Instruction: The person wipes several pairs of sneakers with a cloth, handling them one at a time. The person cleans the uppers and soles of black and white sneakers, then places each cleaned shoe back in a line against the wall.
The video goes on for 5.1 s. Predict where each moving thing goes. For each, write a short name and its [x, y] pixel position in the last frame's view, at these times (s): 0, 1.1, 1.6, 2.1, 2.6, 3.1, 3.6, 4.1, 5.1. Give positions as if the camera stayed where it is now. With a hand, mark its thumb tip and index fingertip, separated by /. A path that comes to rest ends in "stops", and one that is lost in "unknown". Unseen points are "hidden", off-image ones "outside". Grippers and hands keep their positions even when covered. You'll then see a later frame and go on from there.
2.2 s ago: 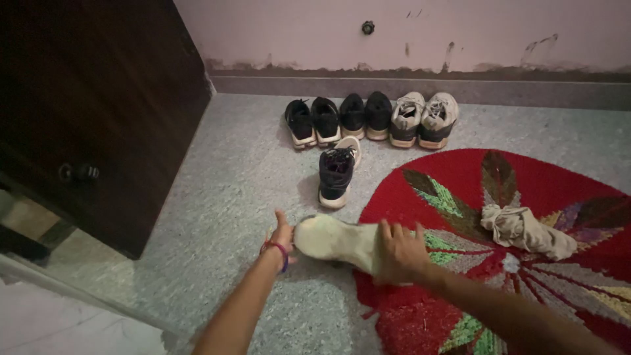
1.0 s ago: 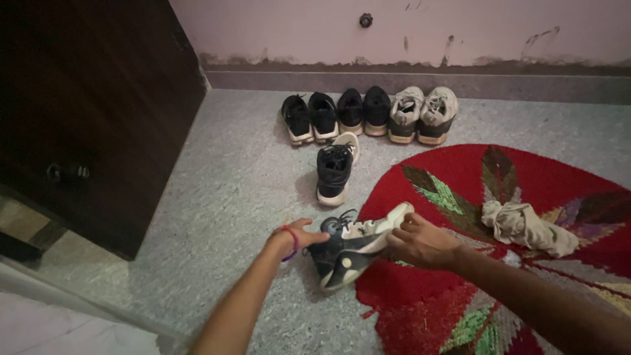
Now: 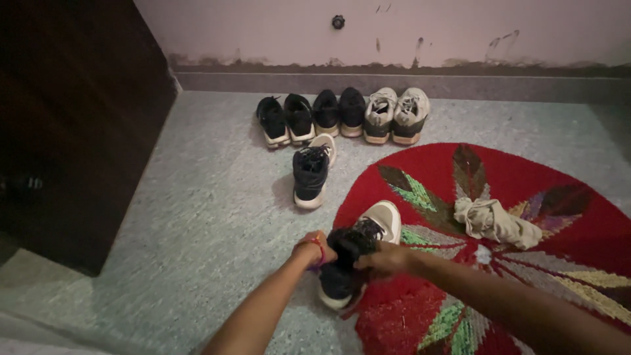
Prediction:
black and beige high-top sneaker: [359, 252] [391, 195] [354, 204] [271, 345] outside outside outside outside outside
left hand: [333, 257]/[324, 249] [374, 202]/[360, 196] [342, 218]/[326, 215] [246, 327]/[238, 338] outside outside outside outside outside
right hand: [359, 264]/[360, 264] [413, 203]/[418, 182] [380, 207]/[381, 185] [293, 306]/[289, 284] outside outside outside outside outside

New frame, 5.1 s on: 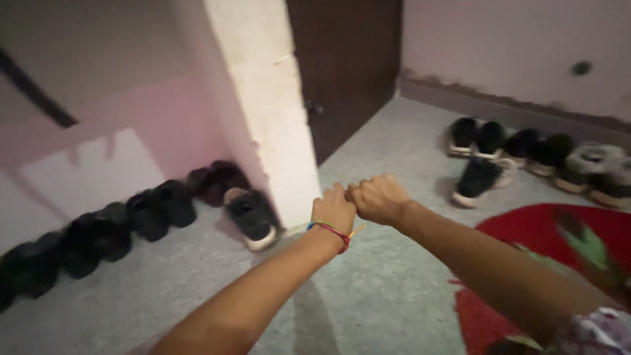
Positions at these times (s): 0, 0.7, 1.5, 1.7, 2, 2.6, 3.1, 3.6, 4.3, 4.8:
black and beige high-top sneaker: [481, 179] [481, 179] [481, 182] [481, 179] [481, 176] [480, 180] [457, 191] [477, 213] [489, 254] [475, 276]
beige cloth: outside outside outside outside outside [583, 251] [579, 259] [553, 217] [486, 248] [507, 226]
left hand: [346, 215]/[344, 206] [521, 218]/[526, 195] [487, 193]/[483, 188] [484, 195]/[485, 188] [487, 196]/[493, 181] [481, 201]/[478, 178] [469, 210]/[463, 201] [486, 223]/[483, 206] [453, 273]/[461, 261] [460, 294]/[446, 279]
right hand: [358, 198]/[361, 199] [530, 238]/[542, 212] outside [615, 305]/outside outside [577, 263]/[582, 261] [583, 279]/[580, 277] [568, 220]/[566, 224] [478, 265]/[478, 240] [506, 212]/[509, 206]

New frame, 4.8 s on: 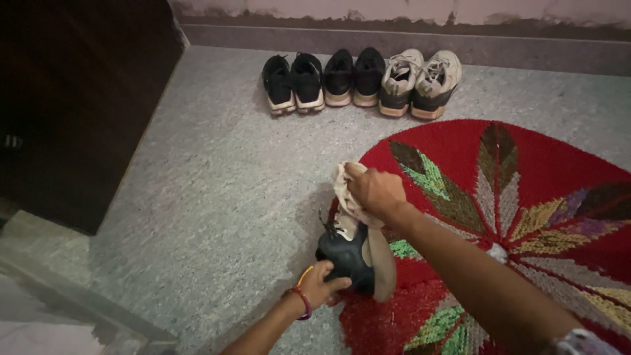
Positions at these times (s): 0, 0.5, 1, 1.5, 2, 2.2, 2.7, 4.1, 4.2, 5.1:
black and beige high-top sneaker: [353, 242] [352, 226] [348, 237] [357, 227] [364, 235] [371, 237] [376, 232] [340, 287] [346, 289] [364, 272]
beige cloth: [357, 202] [360, 240] [350, 210] [352, 210] [376, 210] [356, 202] [371, 198] [403, 258] [397, 252] [393, 279]
left hand: [346, 283]/[330, 264] [349, 281]/[339, 268] [350, 280]/[343, 277] [369, 278]/[358, 273] [347, 210]/[354, 213] [351, 209]/[355, 211] [345, 180]/[361, 181] [338, 236]/[327, 232] [339, 237]/[325, 237] [361, 208]/[339, 225]
right hand: [349, 184]/[350, 171] [358, 258]/[360, 238] [339, 204]/[344, 186] [348, 234]/[349, 211] [379, 248]/[376, 221] [351, 210]/[366, 183] [374, 231]/[384, 201] [406, 259]/[403, 246] [402, 234]/[397, 235] [408, 301]/[393, 252]

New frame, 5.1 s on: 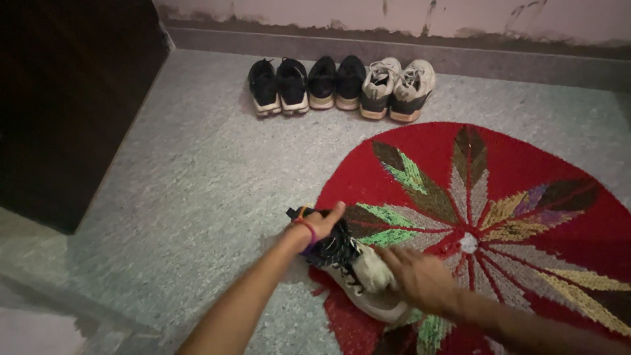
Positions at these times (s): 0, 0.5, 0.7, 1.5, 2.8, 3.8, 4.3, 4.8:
black and beige high-top sneaker: [347, 266] [328, 259] [331, 257] [343, 263] [363, 245] [375, 238] [370, 253] [364, 253]
beige cloth: [375, 270] [333, 264] [345, 269] [371, 279] [357, 245] [365, 300] [391, 304] [389, 329]
left hand: [343, 205]/[323, 223] [314, 197]/[319, 231] [318, 199]/[320, 232] [339, 232]/[327, 243] [323, 201]/[327, 203] [360, 236]/[353, 223] [359, 249]/[353, 233] [356, 254]/[347, 237]
right hand: [389, 291]/[374, 245] [349, 294]/[319, 259] [355, 303]/[332, 264] [381, 295]/[363, 263] [393, 278]/[359, 263] [361, 260]/[356, 260] [385, 276]/[377, 265] [379, 286]/[369, 269]

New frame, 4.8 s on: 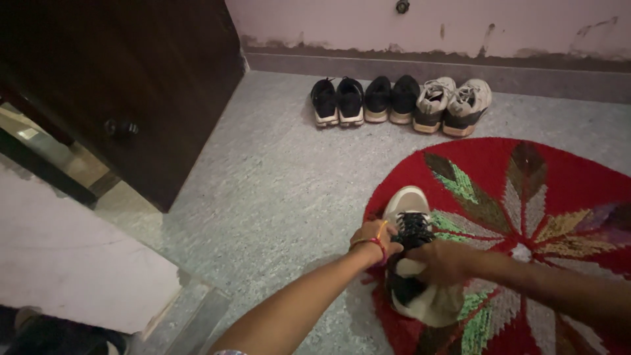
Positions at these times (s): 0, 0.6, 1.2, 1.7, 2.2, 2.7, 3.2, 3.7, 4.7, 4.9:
black and beige high-top sneaker: [408, 247] [409, 255] [415, 251] [413, 251] [417, 250] [413, 252] [424, 238] [423, 240] [385, 170] [376, 165]
beige cloth: [432, 291] [439, 270] [450, 259] [456, 257] [475, 188] [481, 189] stops
left hand: [400, 249]/[392, 234] [403, 251]/[390, 238] [410, 251]/[394, 236] [412, 250]/[396, 238] [408, 254]/[395, 241] [409, 254]/[392, 241] [388, 206]/[387, 221] [368, 201]/[364, 223] [330, 142]/[352, 145] [336, 134]/[349, 133]
right hand: [421, 278]/[412, 263] [418, 253]/[426, 233] [428, 247]/[409, 215] [429, 257]/[443, 243] [459, 219]/[462, 189] [426, 236]/[425, 225] [442, 210]/[437, 206] [435, 226]/[440, 232] [440, 169]/[435, 186] [420, 178]/[413, 196]

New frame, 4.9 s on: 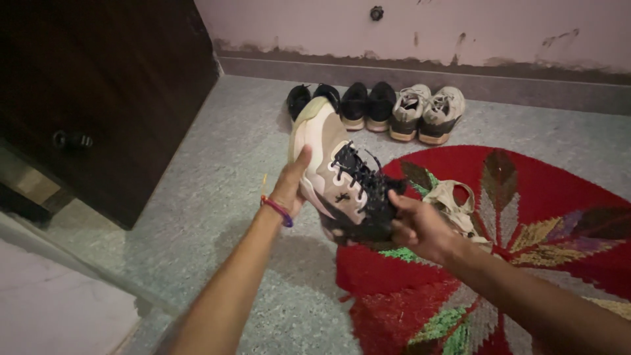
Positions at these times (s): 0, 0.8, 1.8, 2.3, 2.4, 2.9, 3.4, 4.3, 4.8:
black and beige high-top sneaker: [347, 179] [349, 262] [340, 255] [344, 262] [346, 262] [346, 247] [311, 207] [249, 274] outside
left hand: [305, 147]/[321, 144] [360, 295]/[362, 253] [307, 228]/[318, 217] [301, 272]/[328, 225] [302, 276]/[328, 228] [305, 266]/[317, 224] [278, 208]/[285, 214] [204, 270]/[229, 293] outside
right hand: [394, 190]/[387, 210] [377, 261]/[379, 244] [365, 298]/[360, 225] [375, 302]/[360, 228] [381, 303]/[372, 230] [394, 253]/[384, 204] [351, 253]/[346, 248] [288, 247]/[266, 245] [207, 329]/[188, 334]

